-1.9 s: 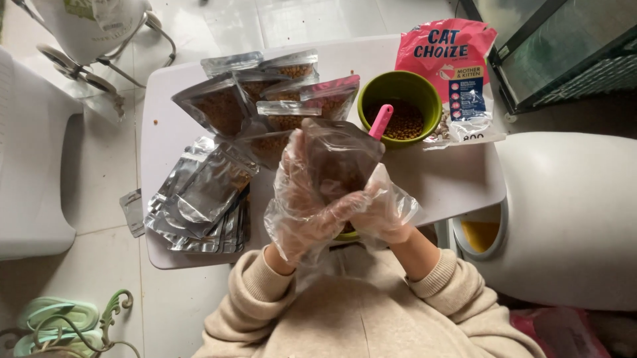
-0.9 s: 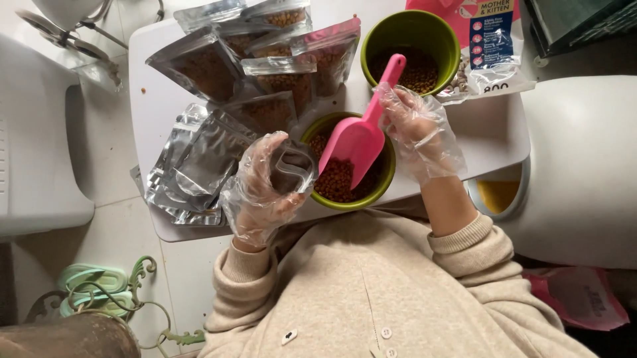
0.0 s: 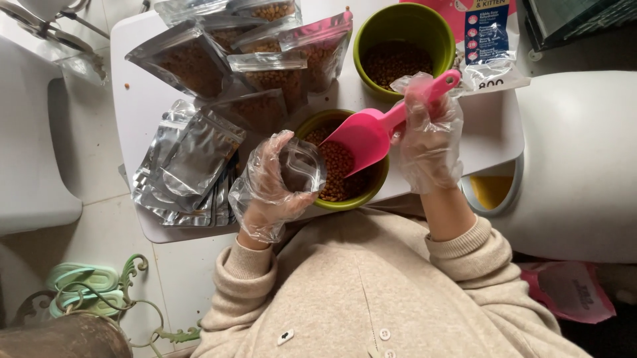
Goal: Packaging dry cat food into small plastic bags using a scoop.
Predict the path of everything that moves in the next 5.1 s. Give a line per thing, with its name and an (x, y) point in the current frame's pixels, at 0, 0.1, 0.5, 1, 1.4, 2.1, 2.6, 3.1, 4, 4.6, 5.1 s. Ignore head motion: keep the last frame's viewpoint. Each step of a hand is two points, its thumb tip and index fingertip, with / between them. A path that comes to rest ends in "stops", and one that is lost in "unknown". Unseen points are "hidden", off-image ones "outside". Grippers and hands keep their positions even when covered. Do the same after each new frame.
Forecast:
clear and silver zip pouch: (301, 167) (301, 168) (305, 167) (311, 164) (311, 162) stops
pink plastic scoop: (378, 128) (375, 131) (370, 136) (412, 108) (433, 92) (439, 91) (438, 93) (437, 90) (437, 90) (431, 85) (431, 89)
left hand: (320, 192)/(288, 134) (320, 185)/(289, 133) (319, 185)/(293, 133) (320, 181)/(293, 138) (320, 180)/(303, 135) (322, 178)/(304, 134) (322, 176)/(307, 133) (322, 178)/(306, 134) (320, 179)/(305, 133) (325, 178)/(327, 147) (320, 173)/(309, 132)
right hand: (410, 89)/(405, 102) (413, 93)/(406, 104) (415, 104)/(405, 113) (469, 76)/(465, 81) (490, 62)/(483, 55) (518, 54)/(519, 32) (486, 67)/(525, 41) (477, 60)/(526, 40) (528, 43)/(501, 47) (510, 25)/(488, 44) (492, 59)/(489, 31)

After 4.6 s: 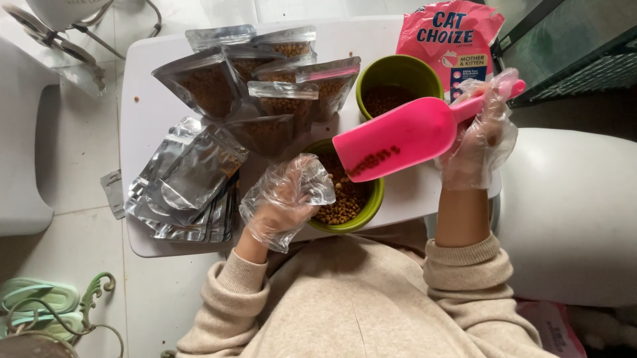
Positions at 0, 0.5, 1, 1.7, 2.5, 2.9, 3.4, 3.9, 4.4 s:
clear and silver zip pouch: (312, 182) (312, 183) (311, 185) (312, 218) (337, 151) (341, 125) (345, 129) (348, 131) (351, 129)
pink plastic scoop: (426, 127) (426, 131) (404, 141) (378, 153) (347, 208) stops
left hand: (326, 203)/(328, 174) (321, 198)/(314, 159) (320, 205)/(317, 163) (325, 232)/(280, 155) (351, 175)/(278, 109) (327, 151)/(294, 118) (351, 164)/(343, 144) (344, 161)/(334, 143) (348, 151)/(326, 142)
right hand: (498, 86)/(480, 99) (483, 111)/(480, 88) (457, 104)/(455, 112) (425, 106)/(421, 121) (308, 187)/(313, 185) (340, 143)/(341, 152) (347, 149)/(358, 167) (348, 152)/(358, 167) (373, 136)/(363, 153)

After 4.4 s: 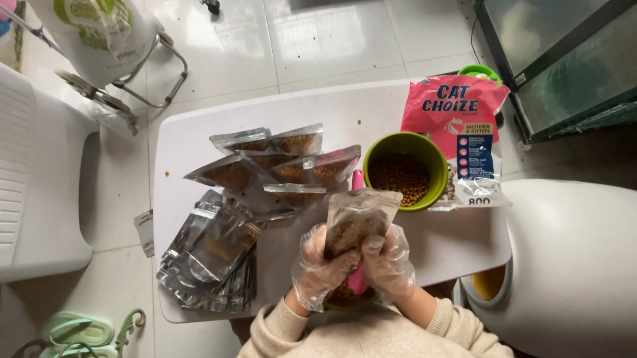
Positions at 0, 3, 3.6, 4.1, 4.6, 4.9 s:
clear and silver zip pouch: (357, 226) (355, 233) (349, 248) (349, 232) (353, 241) (353, 239)
left hand: (355, 251)/(335, 242) (350, 265)/(334, 241) (347, 253)/(330, 249) (340, 248)/(329, 240) (338, 245)/(332, 240) (345, 249)/(337, 238)
right hand: (378, 233)/(370, 241) (372, 232)/(350, 253) (361, 279)/(342, 259) (363, 237)/(329, 232) (338, 269)/(340, 252) (333, 271)/(339, 260)

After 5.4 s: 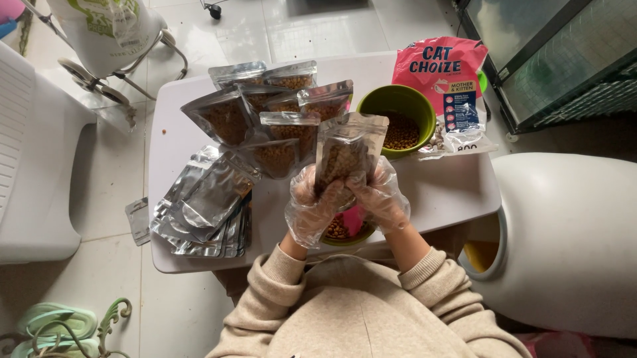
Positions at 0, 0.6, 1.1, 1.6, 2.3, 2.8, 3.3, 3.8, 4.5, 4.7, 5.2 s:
clear and silver zip pouch: (348, 156) (349, 155) (338, 151) (342, 155) (347, 163) (336, 158) (334, 157) (357, 163) (361, 163) (358, 159) (355, 154)
left hand: (336, 179)/(331, 186) (336, 179)/(327, 172) (321, 170)/(319, 167) (311, 174)/(320, 182) (321, 183)/(326, 192) (313, 180)/(320, 190) (320, 181)/(326, 191) (331, 166)/(324, 167) (321, 171)/(326, 165) (318, 170)/(327, 164) (316, 168)/(327, 167)
right hand: (339, 171)/(339, 163) (352, 158)/(352, 161) (372, 149)/(367, 153) (370, 156)/(357, 141) (369, 157)/(364, 166) (362, 166)/(360, 182) (347, 164)/(341, 178) (378, 179)/(382, 177) (367, 189)/(365, 173) (370, 187)/(368, 174) (374, 172)/(357, 176)

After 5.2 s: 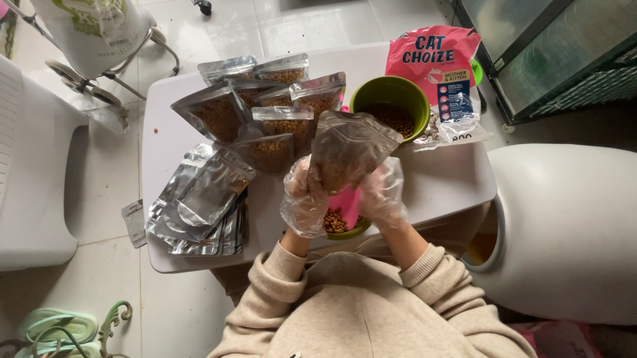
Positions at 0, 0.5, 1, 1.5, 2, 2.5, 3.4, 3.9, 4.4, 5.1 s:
clear and silver zip pouch: (349, 151) (350, 147) (339, 157) (346, 146) (344, 144) (354, 150) (329, 167) (330, 169) (338, 155) (269, 177)
left hand: (311, 166)/(321, 165) (310, 164)/(320, 163) (305, 171)/(312, 171) (314, 164)/(320, 162) (310, 152)/(319, 157) (313, 160)/(309, 150) (309, 179)/(301, 160) (317, 174)/(310, 163) (343, 182)/(316, 137) (292, 189)/(248, 154)
right hand: (369, 168)/(352, 174) (384, 168)/(379, 160) (345, 176)/(355, 161) (335, 184)/(336, 189) (317, 170)/(330, 166) (356, 159)/(369, 123) (342, 148)/(323, 140) (351, 175)/(350, 166) (351, 165)/(345, 172) (348, 151)/(362, 137)

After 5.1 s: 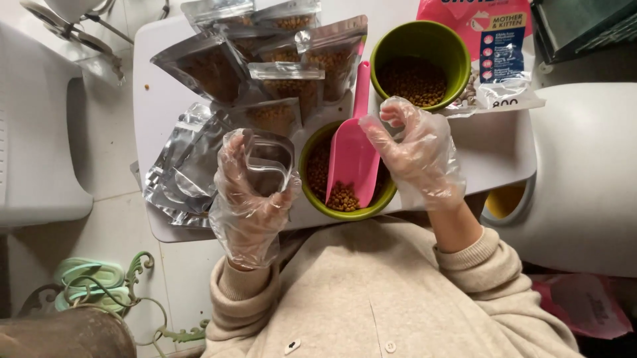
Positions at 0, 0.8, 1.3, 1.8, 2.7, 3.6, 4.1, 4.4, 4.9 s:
clear and silver zip pouch: (267, 165) (298, 169) (305, 161) (307, 159) (320, 169) stops
pink plastic scoop: (355, 144) (412, 112) (374, 139) (376, 147) (449, 111) (452, 110) (450, 110) (451, 110) (444, 110)
left hand: (295, 178)/(241, 137) (313, 176)/(267, 154) (312, 176)/(283, 148) (312, 171)/(286, 146) (318, 178)/(297, 146) (315, 195)/(294, 155) (314, 191)/(293, 153) (315, 189)/(299, 155) (307, 181)/(301, 156)
right hand: (363, 127)/(381, 109) (415, 90)/(431, 78) (377, 104)/(395, 111) (390, 118)/(392, 118) (515, 72)/(503, 77) (528, 59)/(513, 72) (525, 57)/(505, 75) (526, 57)/(505, 76) (520, 59)/(500, 77)

